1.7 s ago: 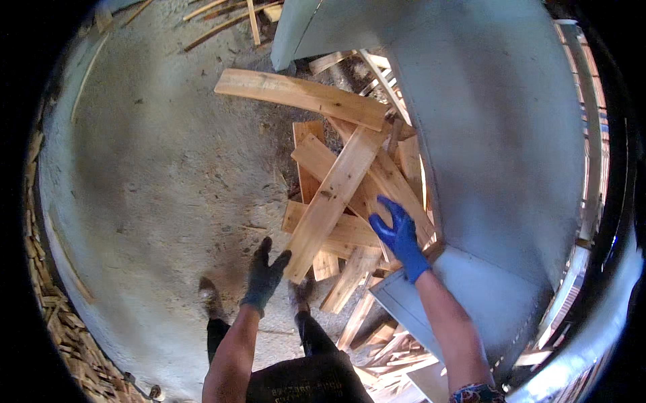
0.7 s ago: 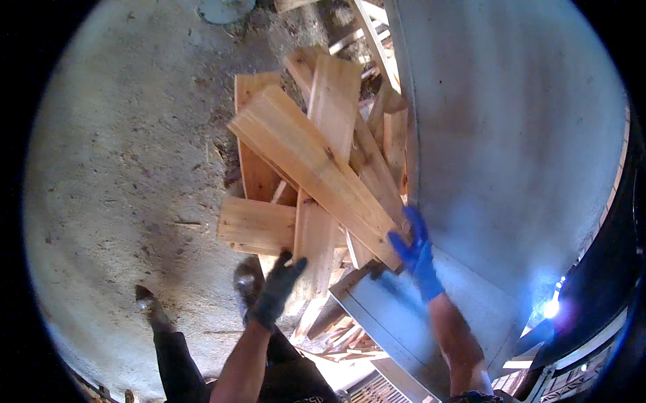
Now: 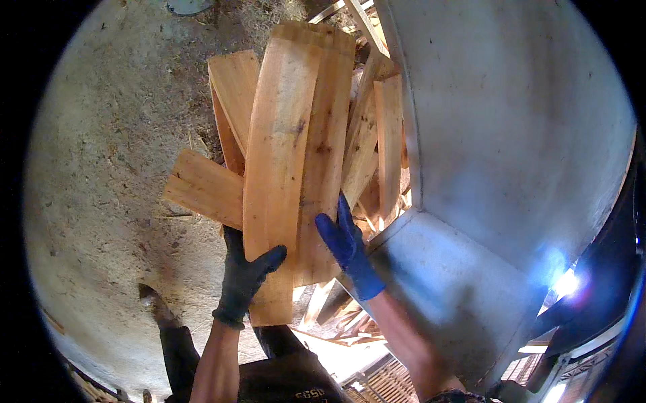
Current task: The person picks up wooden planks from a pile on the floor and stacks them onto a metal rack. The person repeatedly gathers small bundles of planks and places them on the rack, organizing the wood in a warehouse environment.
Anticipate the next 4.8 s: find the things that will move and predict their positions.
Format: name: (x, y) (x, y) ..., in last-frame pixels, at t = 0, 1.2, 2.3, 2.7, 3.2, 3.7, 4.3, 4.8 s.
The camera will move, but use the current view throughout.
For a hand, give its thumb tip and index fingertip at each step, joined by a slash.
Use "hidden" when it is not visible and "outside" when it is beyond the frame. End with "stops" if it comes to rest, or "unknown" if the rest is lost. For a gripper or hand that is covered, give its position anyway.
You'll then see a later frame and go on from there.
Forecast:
bundle of wooden planks: (298, 166) (279, 180) (244, 192) (244, 233) (198, 377) (186, 374) (199, 365) (203, 390)
left hand: (278, 248)/(243, 213) (227, 227)/(225, 215) (200, 232)/(208, 226) (231, 284)/(230, 270) outside/(216, 402) outside/(185, 382) (182, 386)/(208, 367) outside/(215, 395)
right hand: (319, 217)/(336, 193) (318, 144)/(317, 133) (297, 220)/(317, 192) (314, 245)/(336, 205) (268, 399)/(267, 334) (242, 358)/(245, 354) (257, 359)/(255, 355) (270, 399)/(268, 361)

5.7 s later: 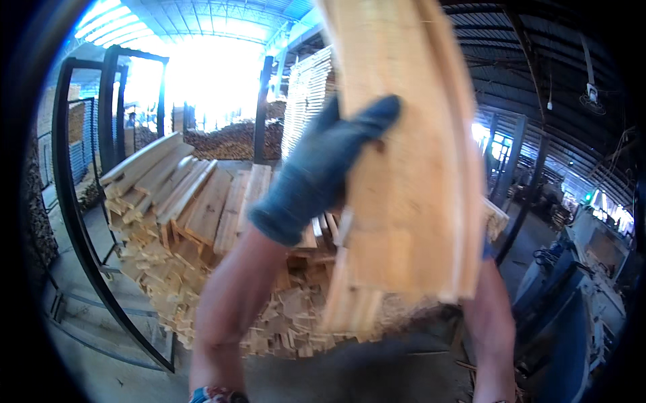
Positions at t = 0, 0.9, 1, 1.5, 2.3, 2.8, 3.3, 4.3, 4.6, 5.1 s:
bundle of wooden planks: (404, 161) (311, 193) (311, 193) (311, 193) (311, 193) (311, 193) (311, 193) (311, 193) (306, 197) (310, 193)
single wooden plank: hidden (305, 208) (305, 208) (272, 234) (168, 267) (106, 300) (230, 202) (248, 195) (244, 195) (254, 197)
left hand: (412, 113)/(400, 112) (307, 263)/(294, 222) (313, 291)/(300, 243) (260, 300)/(281, 281) (75, 320)/(68, 281) unknown
right hand: (458, 206)/(428, 192) (374, 281)/(375, 253) (372, 279)/(370, 249) (270, 261)/(270, 243) (290, 252)/(284, 239) (196, 329)/(182, 285) (231, 206)/(241, 193) (249, 255)/(256, 231) (318, 233)/(340, 211) (301, 248)/(322, 225)

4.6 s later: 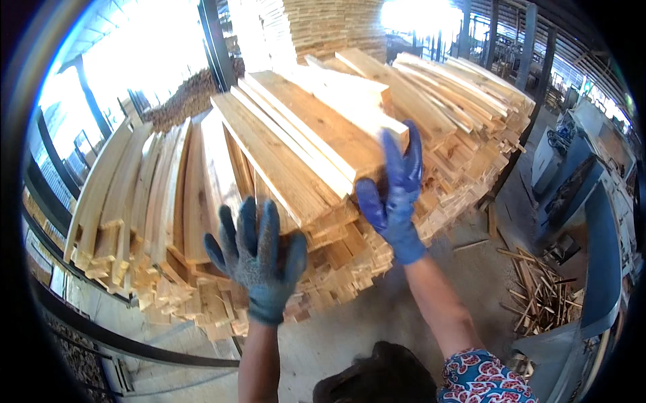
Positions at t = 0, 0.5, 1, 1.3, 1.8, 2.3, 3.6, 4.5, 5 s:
single wooden plank: (222, 171) (237, 165) hidden hidden hidden hidden hidden hidden hidden
bundle of wooden planks: hidden hidden hidden hidden outside outside outside (476, 395) (473, 396)
left hand: (290, 238)/(271, 207) (274, 218)/(258, 191) (270, 213)/(249, 186) (263, 202)/(241, 175) (316, 258)/(304, 239) (430, 380)/(430, 376) outside (449, 402)/(447, 399) (450, 402)/(447, 396)
right hand: (368, 181)/(390, 138) (343, 209)/(363, 165) (333, 225)/(339, 212) (318, 222)/(325, 207) (435, 395)/(432, 396) outside outside outside outside

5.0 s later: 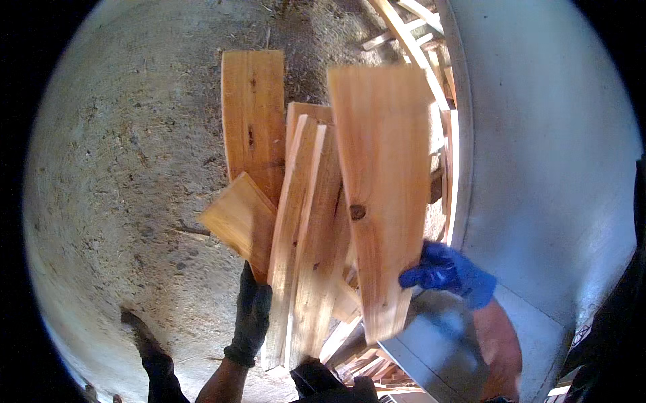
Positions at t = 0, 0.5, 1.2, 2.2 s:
bundle of wooden planks: (313, 237) (320, 233) (256, 223) outside
left hand: (271, 289)/(251, 260) (298, 312)/(244, 260) (225, 296)/(222, 276) outside
right hand: (405, 267)/(394, 244) (404, 233)/(382, 228) (339, 298)/(328, 283) outside

